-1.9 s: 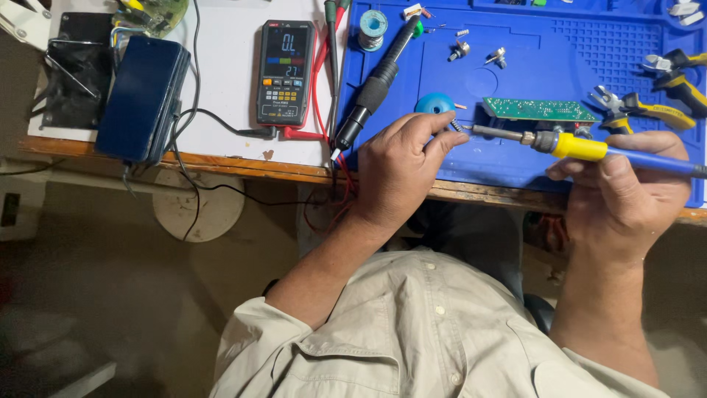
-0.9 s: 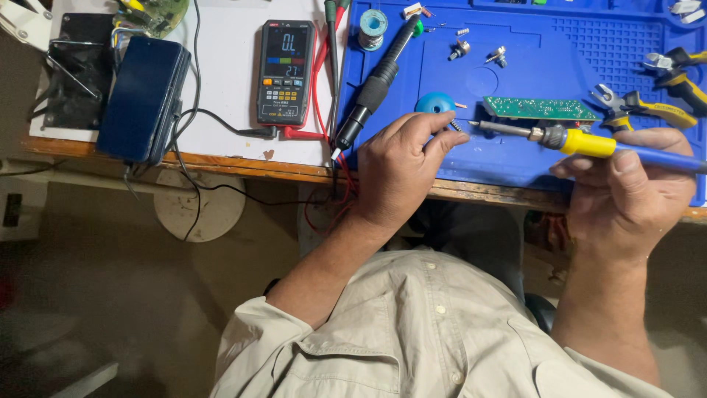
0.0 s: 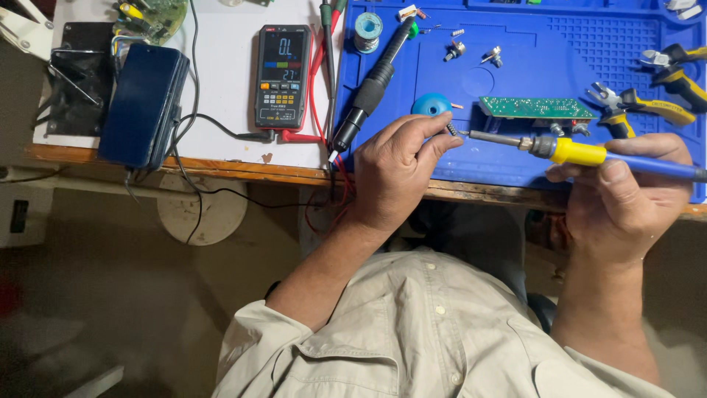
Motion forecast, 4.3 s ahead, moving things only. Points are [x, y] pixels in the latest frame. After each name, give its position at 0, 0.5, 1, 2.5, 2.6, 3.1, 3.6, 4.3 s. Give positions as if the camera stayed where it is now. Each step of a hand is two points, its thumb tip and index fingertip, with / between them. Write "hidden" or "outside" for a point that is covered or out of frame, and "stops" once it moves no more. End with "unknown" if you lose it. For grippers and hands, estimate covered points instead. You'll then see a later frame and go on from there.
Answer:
yellow and blue soldering iron: [580, 154] [581, 153] [580, 154] [580, 153] [577, 153] [582, 148] [592, 146] [573, 151]
left hand: [459, 137]/[448, 120] [462, 140]/[449, 121] [463, 141]/[450, 122] [465, 143]/[454, 123] [465, 143]/[453, 122] [465, 143]/[454, 122] [442, 126]/[443, 122] [442, 117]/[436, 147]
right hand: [607, 162]/[618, 147] [610, 163]/[625, 147] [608, 165]/[622, 148] [609, 165]/[622, 150] [604, 165]/[620, 150] [610, 162]/[626, 148] [626, 162]/[637, 145] [601, 163]/[615, 145]

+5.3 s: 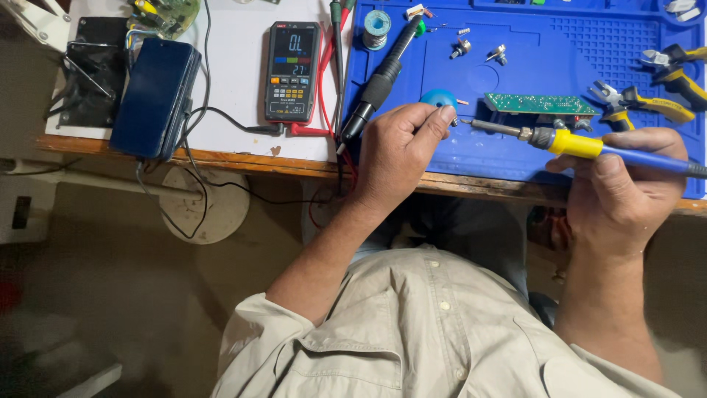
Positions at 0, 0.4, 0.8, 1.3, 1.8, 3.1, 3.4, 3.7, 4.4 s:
yellow and blue soldering iron: [577, 145] [574, 147] [573, 147] [578, 145] [572, 146] [584, 139] [586, 140] [590, 139] [572, 153]
small black IC chip: [454, 122] [455, 124] [456, 124] [457, 126] [457, 126] hidden [454, 136] stops
left hand: [449, 111]/[442, 137] [450, 114]/[444, 137] [451, 115]/[446, 136] [451, 116]/[446, 136] [451, 116]/[446, 137] [457, 137]/[452, 135] [451, 143]/[452, 123] [454, 145]/[460, 127] [449, 133]/[454, 123]
right hand: [603, 156]/[619, 141] [601, 157]/[615, 140] [597, 157]/[613, 141] [604, 155]/[622, 140] [600, 156]/[612, 142] [612, 154]/[630, 143] [613, 153]/[630, 140] [620, 152]/[632, 138] [596, 164]/[610, 151]

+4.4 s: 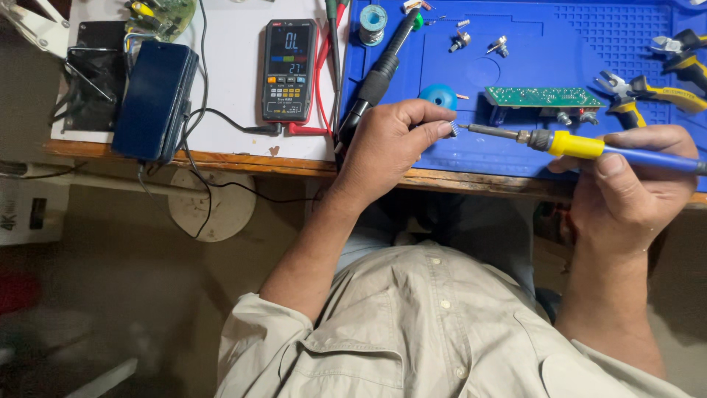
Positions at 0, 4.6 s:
right hand: [602, 158]/[617, 143] outside

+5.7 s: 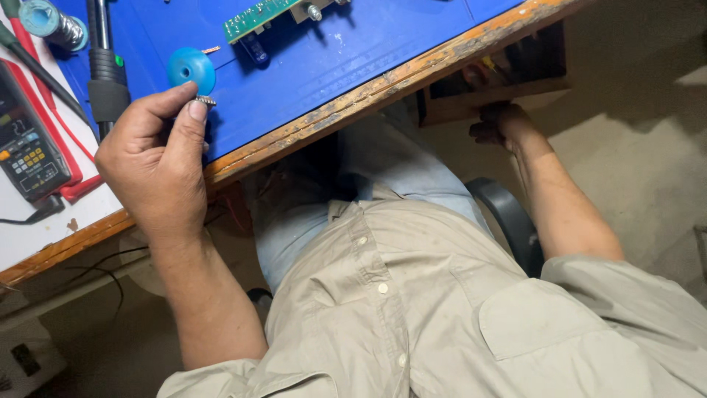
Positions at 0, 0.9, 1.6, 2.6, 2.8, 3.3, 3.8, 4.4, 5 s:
small black IC chip: [205, 101] [225, 99] [232, 93] [316, 176] [326, 182] [278, 123] [269, 98] [274, 99] [278, 98]
yellow and black combination pliers: hidden outside outside [369, 175] [374, 179] [406, 5] outside outside outside
left hand: [195, 99]/[188, 85] [223, 104]/[222, 80] [236, 105]/[230, 78] [317, 182]/[310, 159] [326, 189]/[319, 167] [284, 137]/[275, 111] [270, 110]/[264, 85] [280, 112]/[266, 86] [282, 111]/[269, 83]
right hand: [482, 111]/[479, 111] outside outside [376, 184]/[373, 139] [382, 182]/[379, 143] [407, 44]/outside [405, 27]/outside [408, 22]/outside [408, 21]/outside

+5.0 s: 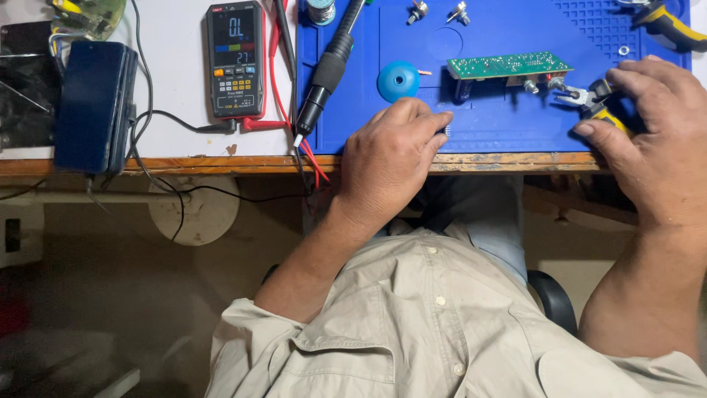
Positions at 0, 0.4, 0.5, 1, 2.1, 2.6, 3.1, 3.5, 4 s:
right hand: [580, 121]/[618, 70] [472, 135]/[476, 129] [462, 129]/[467, 121] [456, 133]/[466, 129] [455, 129]/[471, 135] stops

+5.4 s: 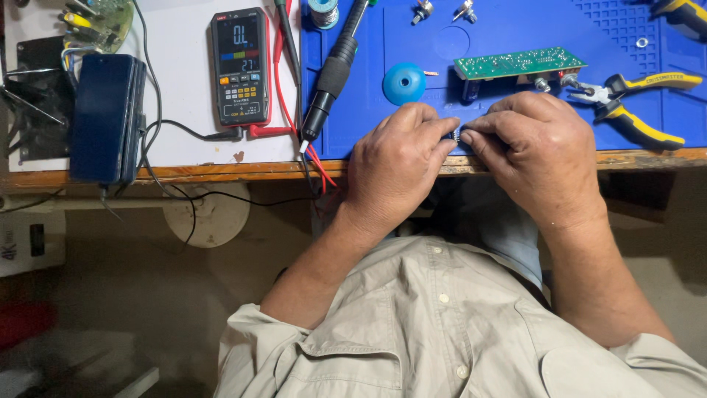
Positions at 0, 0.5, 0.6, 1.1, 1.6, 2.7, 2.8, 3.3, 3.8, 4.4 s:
small black IC chip: [455, 134] [456, 134] [456, 134] [455, 134] hidden [461, 139] [459, 137] [461, 140] [460, 141] [469, 145]
left hand: [451, 146]/[454, 121] [452, 147]/[455, 123] [451, 147]/[455, 122] [452, 143]/[456, 120] [453, 137]/[460, 123] [454, 148]/[455, 132] [453, 151]/[454, 129] [453, 147]/[459, 133] [454, 141]/[456, 129] [468, 152]/[465, 133]
right hand: [466, 129]/[477, 126] [467, 126]/[479, 125] [466, 125]/[479, 125] [469, 132]/[472, 126] [464, 138]/[472, 135] [464, 140]/[478, 136] [464, 141]/[477, 136] [463, 140]/[474, 135] [465, 143]/[475, 141] [479, 150]/[482, 158]

